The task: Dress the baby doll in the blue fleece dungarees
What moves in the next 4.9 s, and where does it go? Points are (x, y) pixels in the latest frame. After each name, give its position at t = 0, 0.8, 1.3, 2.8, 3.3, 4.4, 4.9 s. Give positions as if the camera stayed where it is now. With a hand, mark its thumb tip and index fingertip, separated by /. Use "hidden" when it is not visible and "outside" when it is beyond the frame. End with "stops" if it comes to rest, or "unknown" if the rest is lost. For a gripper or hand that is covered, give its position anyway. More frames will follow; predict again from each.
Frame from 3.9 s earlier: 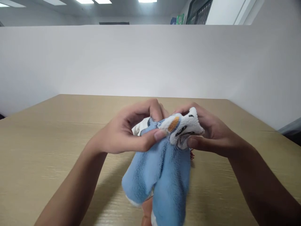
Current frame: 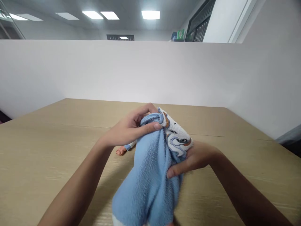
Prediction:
blue fleece dungarees: (154, 168) (169, 161) (174, 154) (156, 182) (151, 194) (149, 178) (154, 188)
right hand: (174, 179)/(156, 148) (184, 151)/(160, 136) (189, 168)/(166, 153) (161, 177)/(160, 178) (155, 193)/(156, 192) (154, 189)/(152, 184) (165, 181)/(156, 162)

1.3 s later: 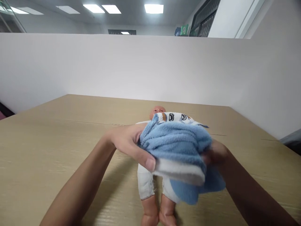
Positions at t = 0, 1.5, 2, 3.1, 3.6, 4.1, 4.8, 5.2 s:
blue fleece dungarees: (179, 151) (158, 179) (153, 190) (151, 174) (156, 184) (160, 185) (168, 183) (169, 181)
left hand: (155, 165)/(153, 158) (149, 172)/(149, 160) (143, 191)/(143, 178) (133, 172)/(134, 164) (125, 172)/(130, 156) (166, 169)/(160, 161) (162, 179)/(166, 170) (158, 194)/(170, 187)
right hand: (194, 165)/(170, 150) (162, 174)/(162, 174) (157, 189)/(159, 187) (156, 185)/(154, 180) (167, 177)/(158, 159) (173, 165)/(166, 154) (184, 181)/(170, 175) (183, 159)/(171, 157)

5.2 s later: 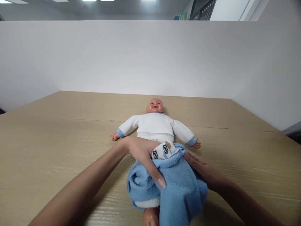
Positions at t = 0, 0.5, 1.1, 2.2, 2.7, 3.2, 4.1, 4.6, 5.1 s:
blue fleece dungarees: (168, 180) (167, 180) (167, 171) (171, 187) (169, 194) (169, 201) (165, 195) (165, 186) (162, 184)
left hand: (156, 196)/(170, 186) (153, 202)/(175, 191) (157, 187)/(172, 175) (173, 185)/(179, 173) (158, 194)/(162, 173) (154, 197)/(160, 179) (162, 205)/(166, 172) (153, 202)/(164, 175) (146, 197)/(150, 174)
right hand: (184, 155)/(170, 153) (186, 157)/(176, 158) (188, 158)/(180, 163) (177, 192)/(173, 185) (169, 205)/(169, 192) (173, 218)/(180, 195) (170, 205)/(172, 180) (177, 195)/(177, 176) (183, 184)/(179, 171)

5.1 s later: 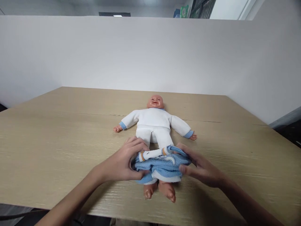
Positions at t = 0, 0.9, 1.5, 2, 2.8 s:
blue fleece dungarees: (160, 165) (155, 161) (152, 146) (152, 151) (153, 150)
left hand: (147, 174)/(150, 158) (137, 145)/(141, 145) (142, 119)/(140, 125) (138, 125)/(140, 127) (136, 132)/(137, 135)
right hand: (177, 165)/(175, 156) (169, 142)/(168, 144) (166, 124)/(167, 128) (170, 126)/(167, 126) (171, 132)/(166, 129)

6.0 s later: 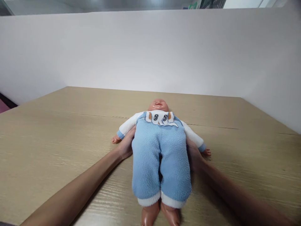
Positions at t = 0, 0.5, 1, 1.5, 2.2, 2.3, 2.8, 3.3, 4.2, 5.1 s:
blue fleece dungarees: (161, 151) (159, 149) (160, 150) (162, 153) (162, 155) (162, 155) (160, 159) (162, 159) (160, 157) (159, 158)
baby doll in white outfit: (160, 137) (159, 137) (160, 136) (162, 138) (161, 140) (161, 140) (160, 142) stops

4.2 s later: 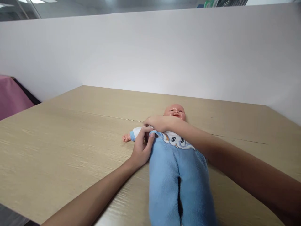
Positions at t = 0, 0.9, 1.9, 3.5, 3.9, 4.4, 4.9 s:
left hand: (154, 134)/(154, 132) (146, 137)/(147, 134) (151, 125)/(149, 126) (165, 121)/(163, 123) (161, 128)/(157, 123) (156, 135)/(159, 123) (139, 140)/(143, 127)
right hand: (152, 129)/(148, 130) (160, 125)/(151, 121) (161, 131)/(162, 134) (170, 126)/(169, 127) (169, 125)/(170, 127) (171, 132)/(175, 132) (186, 131)/(191, 127)

